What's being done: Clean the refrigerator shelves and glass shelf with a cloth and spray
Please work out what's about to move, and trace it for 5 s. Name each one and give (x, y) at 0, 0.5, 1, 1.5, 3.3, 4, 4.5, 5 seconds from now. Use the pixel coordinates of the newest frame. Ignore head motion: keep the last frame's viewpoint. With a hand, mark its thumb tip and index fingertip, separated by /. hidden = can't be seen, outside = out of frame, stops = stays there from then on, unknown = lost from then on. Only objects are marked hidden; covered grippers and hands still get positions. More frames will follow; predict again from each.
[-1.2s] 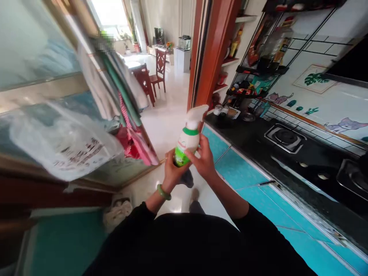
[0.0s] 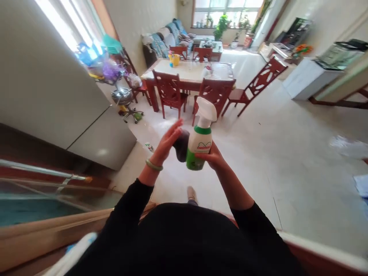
white and green spray bottle: (200, 143) (129, 112) (82, 97) (44, 85) (99, 87) (64, 98) (72, 95) (75, 97)
dark grey and green cloth: (182, 145) (124, 125) (51, 123) (7, 127) (115, 117) (76, 119) (57, 113) (50, 116)
refrigerator door: (52, 84) (52, 84) (52, 84) outside (126, 58) stops
left hand: (181, 130)/(182, 122) (121, 115)/(122, 120) (40, 116)/(38, 119) outside (98, 104)/(108, 104) (69, 109)/(80, 113) (56, 108)/(55, 111) (49, 112)/(48, 113)
right hand: (194, 155)/(195, 138) (127, 116)/(127, 113) (81, 99)/(82, 100) (42, 86)/(45, 90) (97, 91)/(96, 90) (55, 89)/(55, 88) (61, 87)/(66, 91) (64, 90)/(70, 93)

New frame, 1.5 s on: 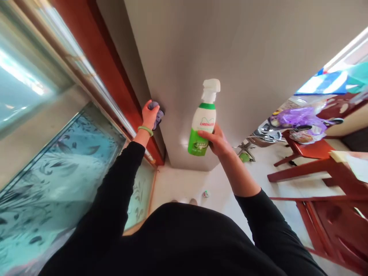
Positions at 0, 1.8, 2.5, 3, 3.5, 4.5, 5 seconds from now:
white and green spray bottle: (203, 125) (253, 273) (205, 137) (222, 122) (223, 121) hidden hidden
dark grey and green cloth: (156, 114) (203, 242) (186, 156) (191, 124) (186, 121) (187, 117) (187, 118)
refrigerator door: (224, 61) (225, 131) stops
left hand: (160, 103)/(152, 100) (213, 211)/(227, 211) (195, 143)/(199, 148) (196, 120)/(194, 119) (190, 117)/(189, 116) (186, 117)/(190, 112) (186, 118)/(191, 112)
right hand: (197, 132)/(199, 124) outside/(239, 236) (211, 124)/(215, 117) (225, 108)/(224, 111) (226, 107)/(226, 112) unknown

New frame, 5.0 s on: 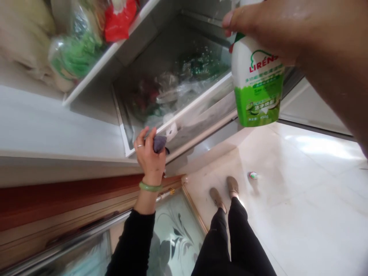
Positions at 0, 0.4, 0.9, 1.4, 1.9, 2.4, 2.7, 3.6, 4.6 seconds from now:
white and green spray bottle: hidden (232, 106) (212, 137) (183, 155) (160, 141) (162, 72) (155, 67) (151, 65) (214, 48)
dark grey and green cloth: (159, 143) (160, 144) (162, 144) (154, 160) (155, 165) (158, 164) (160, 163) (157, 164) (144, 164)
left hand: (159, 143)/(157, 129) (159, 144)/(157, 129) (159, 147)/(157, 130) (154, 160)/(145, 143) (154, 165)/(146, 145) (157, 165)/(147, 146) (159, 165)/(148, 146) (156, 165)/(146, 146) (145, 161)/(140, 145)

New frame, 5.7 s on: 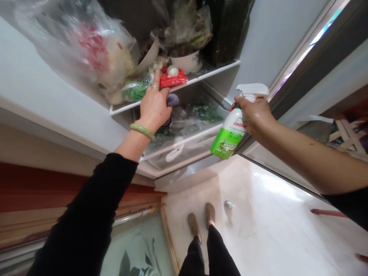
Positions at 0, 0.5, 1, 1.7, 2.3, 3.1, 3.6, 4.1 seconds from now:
white and green spray bottle: (233, 128) (229, 143) (225, 161) (198, 175) (181, 163) (134, 122) outside hidden
dark grey and green cloth: (172, 100) (169, 198) (165, 217) (160, 243) (152, 242) (163, 181) (134, 138) (98, 196)
left hand: (171, 106)/(174, 94) (173, 185)/(175, 177) unknown

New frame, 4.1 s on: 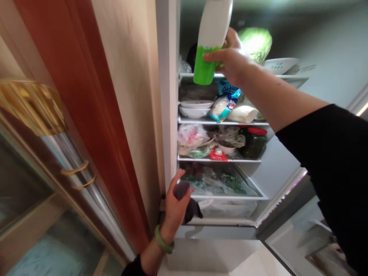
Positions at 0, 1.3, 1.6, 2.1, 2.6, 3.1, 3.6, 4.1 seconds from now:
white and green spray bottle: (210, 38) (212, 98) (290, 184) (365, 225) outside outside stops
dark grey and green cloth: (189, 201) (191, 204) (213, 224) (316, 234) (344, 233) (326, 233) (255, 220) (243, 205)
left hand: (193, 186)/(183, 171) (197, 192)/(192, 185) (223, 213)/(218, 207) (350, 252)/(343, 218) outside/(351, 206) (359, 242)/(333, 216) (206, 201)/(206, 204) (190, 195)/(190, 195)
right hand: (209, 53)/(211, 32) (203, 115)/(215, 105) (273, 197)/(293, 176) (341, 233)/outside unknown

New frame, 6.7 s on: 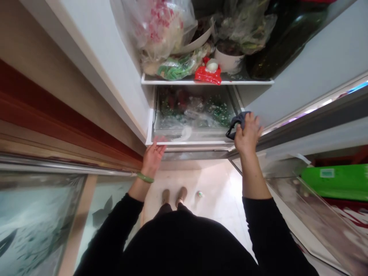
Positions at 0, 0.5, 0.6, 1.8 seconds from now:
dark grey and green cloth: (237, 125) (207, 133) (237, 134) (188, 133)
right hand: (238, 125)/(244, 113) (199, 139)/(196, 131) (217, 139)/(219, 128) (183, 140)/(181, 130)

